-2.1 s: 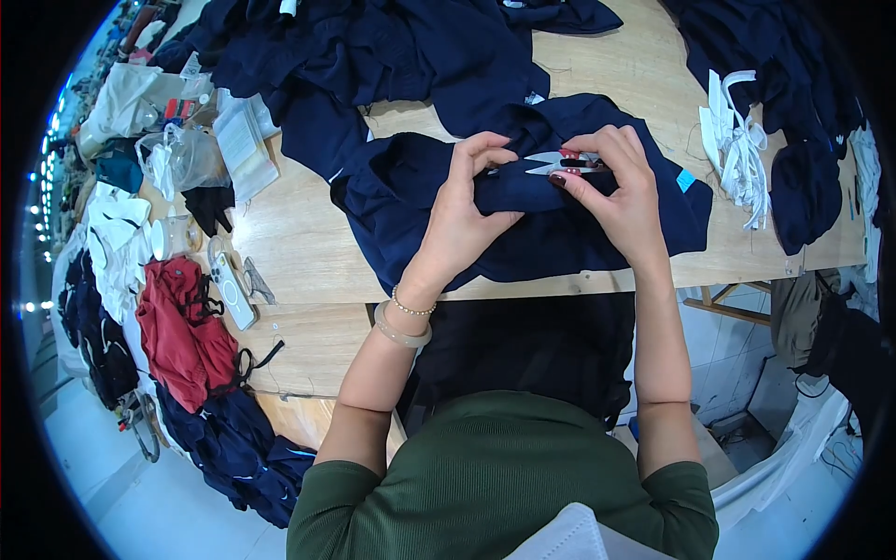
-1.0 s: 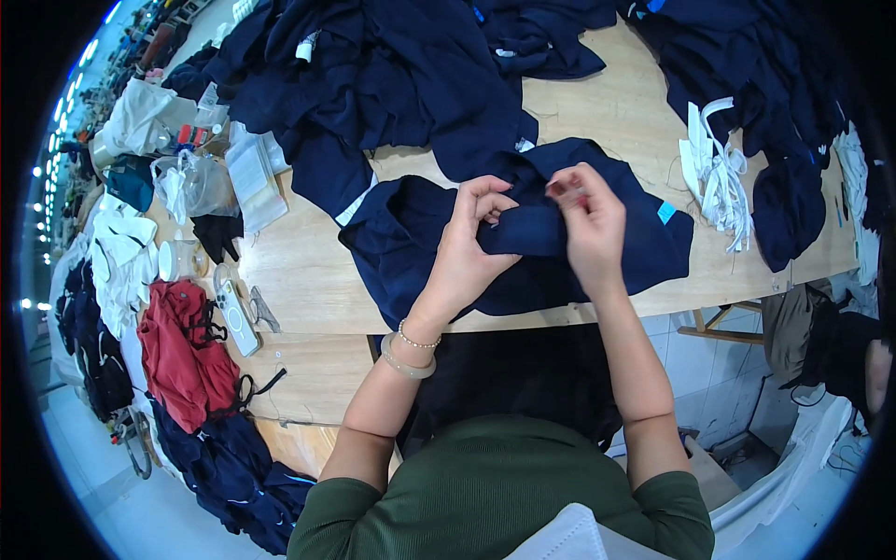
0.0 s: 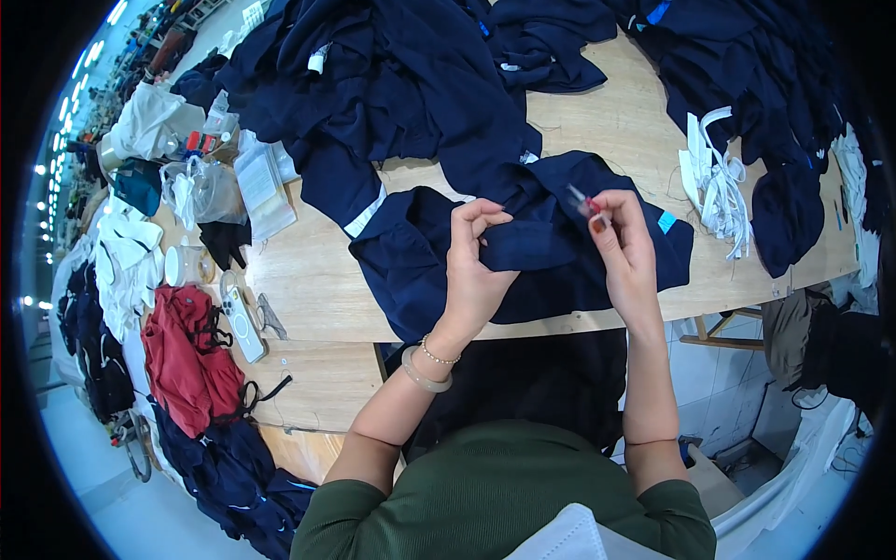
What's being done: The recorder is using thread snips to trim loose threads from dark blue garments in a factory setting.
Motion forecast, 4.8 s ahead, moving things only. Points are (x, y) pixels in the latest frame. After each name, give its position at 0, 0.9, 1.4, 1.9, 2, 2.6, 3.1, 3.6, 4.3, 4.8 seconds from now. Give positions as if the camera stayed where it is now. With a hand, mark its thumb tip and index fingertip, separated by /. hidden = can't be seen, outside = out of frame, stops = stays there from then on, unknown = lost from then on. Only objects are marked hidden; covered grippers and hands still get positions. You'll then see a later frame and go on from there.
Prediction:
red-handled thread snips: (588, 206) (554, 237) (561, 235) (561, 234) (559, 235) (558, 234) (566, 218) (584, 198) (585, 198) (549, 270)
left hand: (521, 252)/(494, 208) (536, 261)/(498, 212) (528, 253)/(493, 208) (528, 253)/(493, 209) (529, 253)/(493, 208) (523, 251)/(491, 207) (529, 253)/(495, 207) (522, 262)/(504, 203) (532, 274)/(528, 223) (531, 253)/(525, 215)
right hand: (585, 219)/(587, 214) (546, 252)/(570, 232) (555, 248)/(578, 233) (554, 249)/(578, 231) (553, 250)/(577, 232) (554, 249)/(576, 230) (543, 241)/(562, 216) (562, 208)/(561, 203) (561, 209)/(548, 214) (553, 226)/(559, 221)

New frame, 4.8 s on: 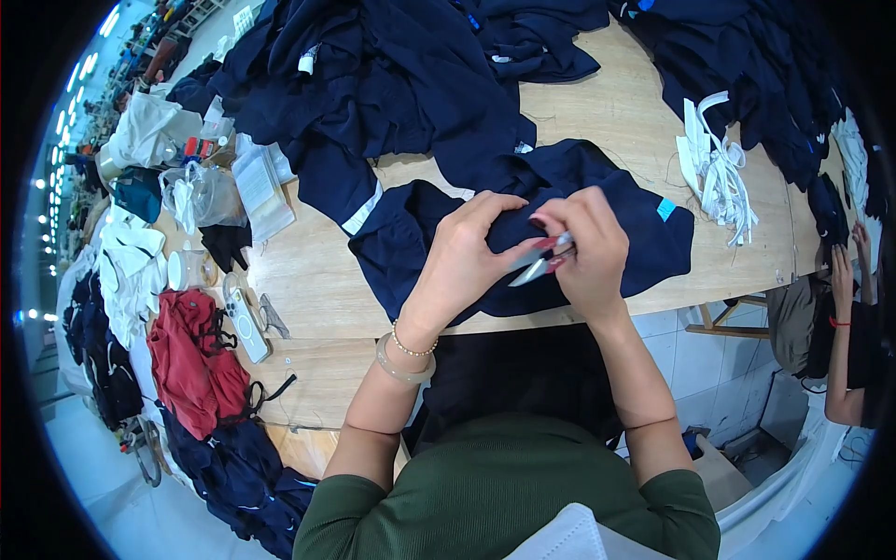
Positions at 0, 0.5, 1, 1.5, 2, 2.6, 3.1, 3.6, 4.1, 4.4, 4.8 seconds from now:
red-handled thread snips: (546, 260) (554, 238) (619, 214) (582, 220) (565, 227) (564, 214) (564, 213) (566, 209) (560, 210) (588, 166) (633, 159)
left hand: (529, 244)/(521, 205) (529, 246)/(515, 184) (523, 244)/(523, 201) (507, 213)/(505, 185) (513, 220)/(507, 183) (526, 245)/(508, 179) (526, 244)/(507, 175) (527, 245)/(508, 174) (525, 245)/(507, 175) (519, 244)/(502, 175) (491, 211)/(498, 203)
right hand: (549, 215)/(555, 210) (548, 227)/(550, 215) (581, 203)/(579, 208) (579, 227)/(594, 216) (555, 237)/(588, 223) (557, 227)/(588, 209) (554, 228)/(589, 210) (556, 224)/(590, 208) (549, 227)/(584, 208) (566, 184)/(574, 170) (605, 143)/(594, 170)

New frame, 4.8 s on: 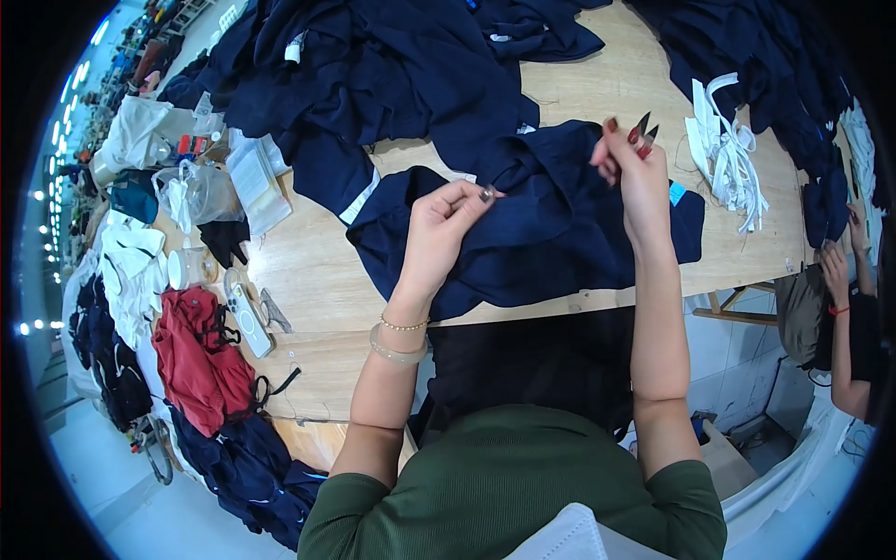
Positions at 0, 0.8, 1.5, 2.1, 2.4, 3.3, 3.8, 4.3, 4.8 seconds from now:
red-handled thread snips: (638, 141) (566, 183) (556, 219) (542, 221) (543, 220) (539, 199) (518, 240) (555, 218) (549, 215)
left hand: (491, 198)/(498, 189) (467, 173)/(483, 146) (461, 172)/(470, 143) (455, 172)/(464, 142) (452, 172)/(461, 142) (469, 176)/(477, 150) stops
right hand: (609, 125)/(598, 153) (538, 182)/(522, 185) (545, 234)/(562, 208) (533, 238)/(550, 210) (532, 238)/(550, 210) (519, 205)/(517, 192) (516, 224)/(512, 215) (548, 236)/(558, 205) (542, 231)/(551, 203)

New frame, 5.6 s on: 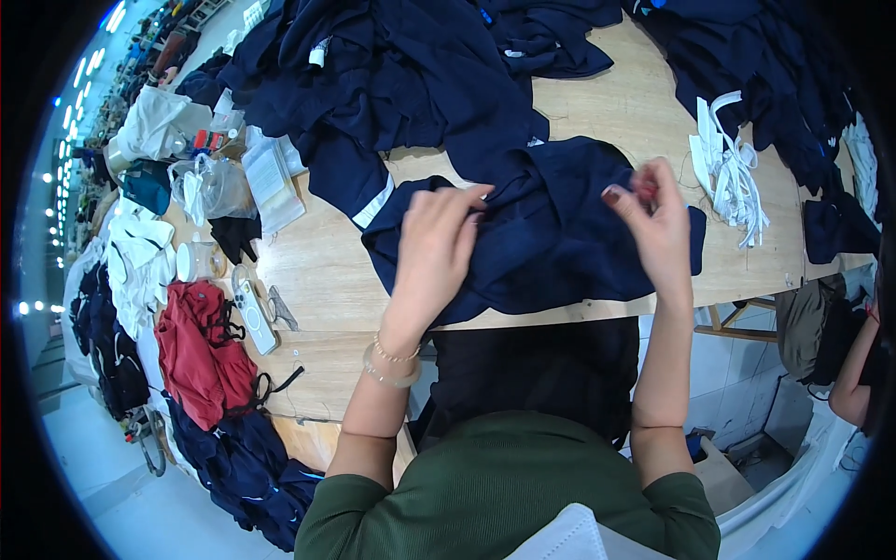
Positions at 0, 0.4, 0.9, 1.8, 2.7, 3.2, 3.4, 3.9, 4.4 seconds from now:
red-handled thread snips: (643, 188) (563, 181) (688, 186) (674, 175) (568, 186) (572, 192) (567, 171) (530, 172) (524, 177)
navy garment with light blue sticker: (533, 235) (525, 239) (524, 214) (515, 222) (528, 240) stops
left hand: (464, 214)/(478, 189) (408, 222)/(384, 199) (334, 187)/(346, 178) (341, 200)/(339, 200) (476, 206)/(482, 189) (498, 209)/(495, 200) (497, 197)/(493, 195) (487, 185)/(487, 183) (485, 183)/(486, 183)
right hand: (611, 188)/(629, 186) (570, 178)/(583, 166) (696, 154)/(693, 143) (662, 166)/(652, 157) (561, 190)/(549, 185) (554, 197)/(545, 191) (557, 179)/(563, 169) (537, 178)/(542, 168) (528, 186)/(529, 171)

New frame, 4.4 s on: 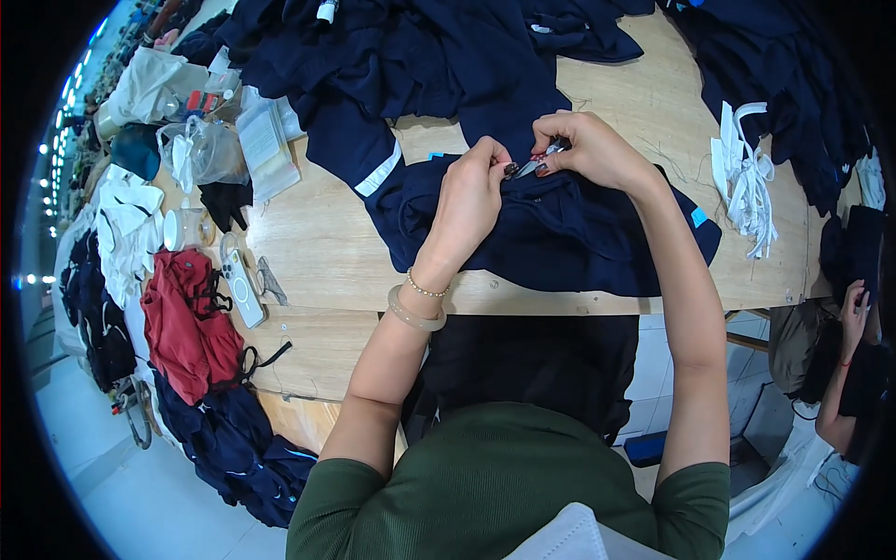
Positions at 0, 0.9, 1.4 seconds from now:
red-handled thread snips: (539, 160) (577, 165) (569, 163)
left hand: (497, 162)/(499, 162) (503, 180)/(505, 176) (492, 168)/(494, 160)
right hand: (542, 170)/(545, 154) (580, 172)/(581, 158) (571, 168)/(574, 158)

